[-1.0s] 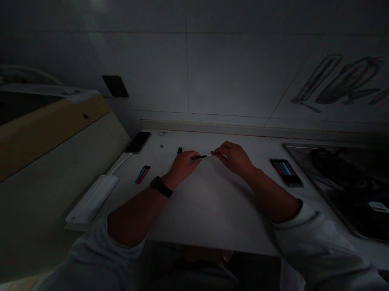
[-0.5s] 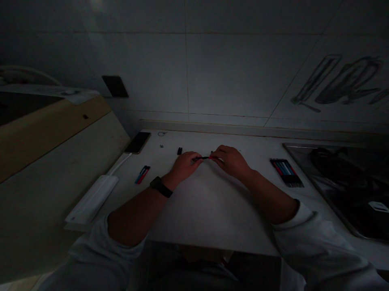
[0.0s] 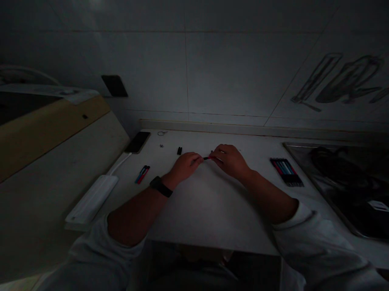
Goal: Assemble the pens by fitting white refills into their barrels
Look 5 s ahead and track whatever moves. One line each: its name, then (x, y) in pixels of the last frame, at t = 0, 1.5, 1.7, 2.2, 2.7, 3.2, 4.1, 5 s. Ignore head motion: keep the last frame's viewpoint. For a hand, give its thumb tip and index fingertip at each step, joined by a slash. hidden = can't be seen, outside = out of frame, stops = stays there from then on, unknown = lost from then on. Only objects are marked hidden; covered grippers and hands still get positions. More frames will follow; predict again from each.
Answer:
red pen barrel: (216, 158) (214, 162) (214, 161) (214, 162) (214, 162) (214, 161) (213, 150) (279, 147)
black pen grip: (205, 158) (204, 160) (203, 160) (204, 161) (204, 161) (204, 161) (202, 154) (278, 136)
left hand: (203, 159)/(202, 164) (202, 159)/(202, 161) (203, 162)/(203, 157) (203, 161)/(203, 158) (202, 163)/(202, 162) (202, 160)/(201, 161) (199, 155)/(199, 154) (202, 160)/(203, 158)
right hand: (211, 158)/(209, 157) (210, 162)/(209, 161) (210, 162)/(209, 160) (210, 162)/(209, 161) (209, 163)/(209, 163) (210, 162)/(210, 161) (219, 150)/(219, 147) (278, 137)/(277, 134)

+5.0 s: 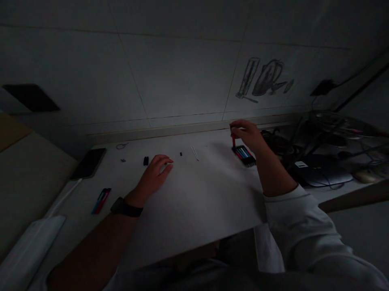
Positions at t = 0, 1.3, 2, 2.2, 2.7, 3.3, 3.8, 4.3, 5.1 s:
red pen barrel: (233, 137) (237, 154) stops
red pen barrel: (103, 201) (103, 201) (103, 201) (103, 201) (103, 201) (104, 197) (112, 197) (170, 178) (168, 163)
left hand: (171, 165)/(173, 163) (171, 166)/(173, 165) (174, 168)/(176, 166) (173, 168)/(176, 166) (159, 160)/(161, 156) (105, 204)/(103, 206) (112, 201)/(109, 202) (166, 181)/(167, 181) (169, 161)/(169, 163)
right hand: (232, 129)/(231, 126) (232, 148)/(231, 147) (199, 139)/(195, 136) (183, 170)/(178, 167) (182, 174)/(179, 174) (181, 174)/(179, 176) (181, 174)/(179, 176) (180, 177)/(175, 170) (207, 145)/(204, 138)

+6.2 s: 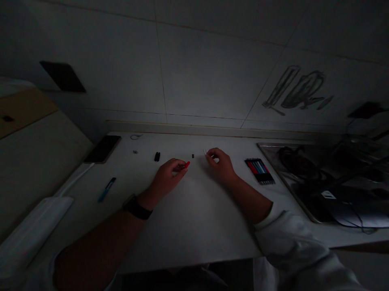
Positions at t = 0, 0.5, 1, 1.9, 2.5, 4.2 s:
red pen barrel: (184, 167) (185, 170) (189, 170) (189, 172) (191, 178) (195, 186)
small white pen plunger: (207, 154) (195, 165) hidden hidden hidden hidden
left hand: (186, 169)/(187, 166) (188, 172)/(189, 169) (190, 173)/(191, 171) (191, 174)/(189, 172) (192, 181)/(190, 180) unknown
right hand: (209, 156)/(208, 156) (197, 165)/(197, 164) (195, 170)/(192, 164) (193, 175)/(191, 168) (194, 183)/(193, 181) (194, 175)/(190, 172)

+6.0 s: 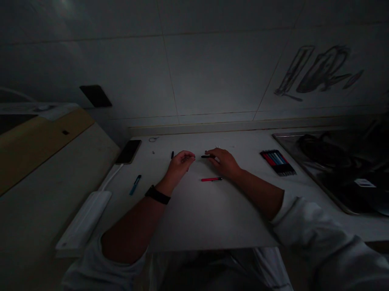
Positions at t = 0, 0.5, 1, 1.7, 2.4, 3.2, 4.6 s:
black pen grip: (207, 157) (204, 159) (204, 159) (203, 159) (203, 160) (201, 165) (197, 159)
left hand: (194, 158)/(193, 157) (198, 162)/(196, 160) (198, 162)/(196, 161) (197, 162)/(196, 161) (197, 162)/(196, 162) (200, 168)/(200, 163) (196, 161)/(195, 160)
right hand: (208, 159)/(204, 155) (207, 161)/(204, 159) (207, 161)/(204, 160) (207, 162)/(206, 158) (208, 163)/(206, 160) (206, 166)/(203, 164) (219, 157)/(214, 155)

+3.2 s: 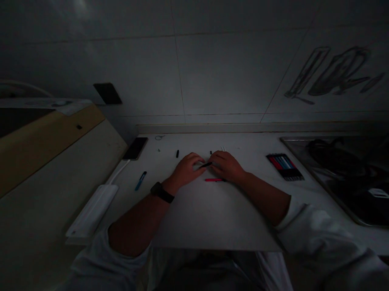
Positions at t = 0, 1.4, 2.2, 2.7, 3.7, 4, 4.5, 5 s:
black pen grip: (206, 165) (202, 159) (202, 159) (204, 160) (204, 162) (202, 159) (198, 155) (201, 158)
left hand: (205, 168)/(205, 163) (200, 161)/(200, 160) (201, 162)/(201, 161) (202, 164)/(203, 162) (203, 165)/(204, 163) (202, 161)/(203, 160) (198, 158)/(198, 156) (200, 161)/(201, 159)
right hand: (211, 166)/(208, 164) (223, 158)/(219, 156) (213, 160)/(209, 161) (212, 156)/(213, 156) (209, 161)/(208, 160) (211, 157)/(208, 156) (234, 143)/(231, 142) (232, 159)/(230, 158)

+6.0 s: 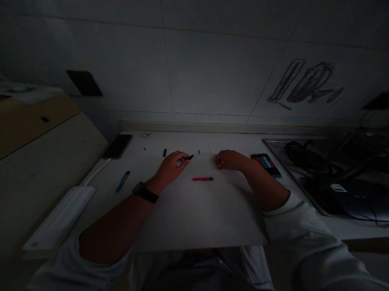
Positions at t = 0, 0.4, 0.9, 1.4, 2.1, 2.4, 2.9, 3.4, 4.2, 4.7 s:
red pen barrel: (203, 179) (203, 179) (203, 179) (203, 179) (203, 179) (203, 179) (203, 179) (202, 157) (209, 151) (204, 157)
black pen grip: (189, 158) (189, 158) (190, 159) (192, 162) (188, 157) (190, 159) (183, 152) (183, 151) (185, 153) (189, 157)
white pen refill: (216, 162) (209, 158) (206, 157) (205, 161) (203, 156) (203, 159) (194, 147) (193, 146) (196, 151) hidden
left hand: (189, 161)/(189, 159) (188, 161)/(188, 158) (188, 161)/(189, 159) (191, 164)/(191, 162) (187, 159)/(186, 158) (189, 161)/(189, 160) (182, 154)/(181, 153) (182, 154)/(182, 153) (184, 156)/(184, 154) (188, 160)/(188, 157)
right hand: (219, 168)/(218, 166) (210, 160)/(207, 160) (205, 157)/(202, 158) (200, 162)/(197, 160) (203, 157)/(203, 156) (201, 159)/(201, 159) (202, 173)/(203, 171) (202, 157)/(202, 157) (207, 152)/(207, 152) (203, 158)/(202, 157)

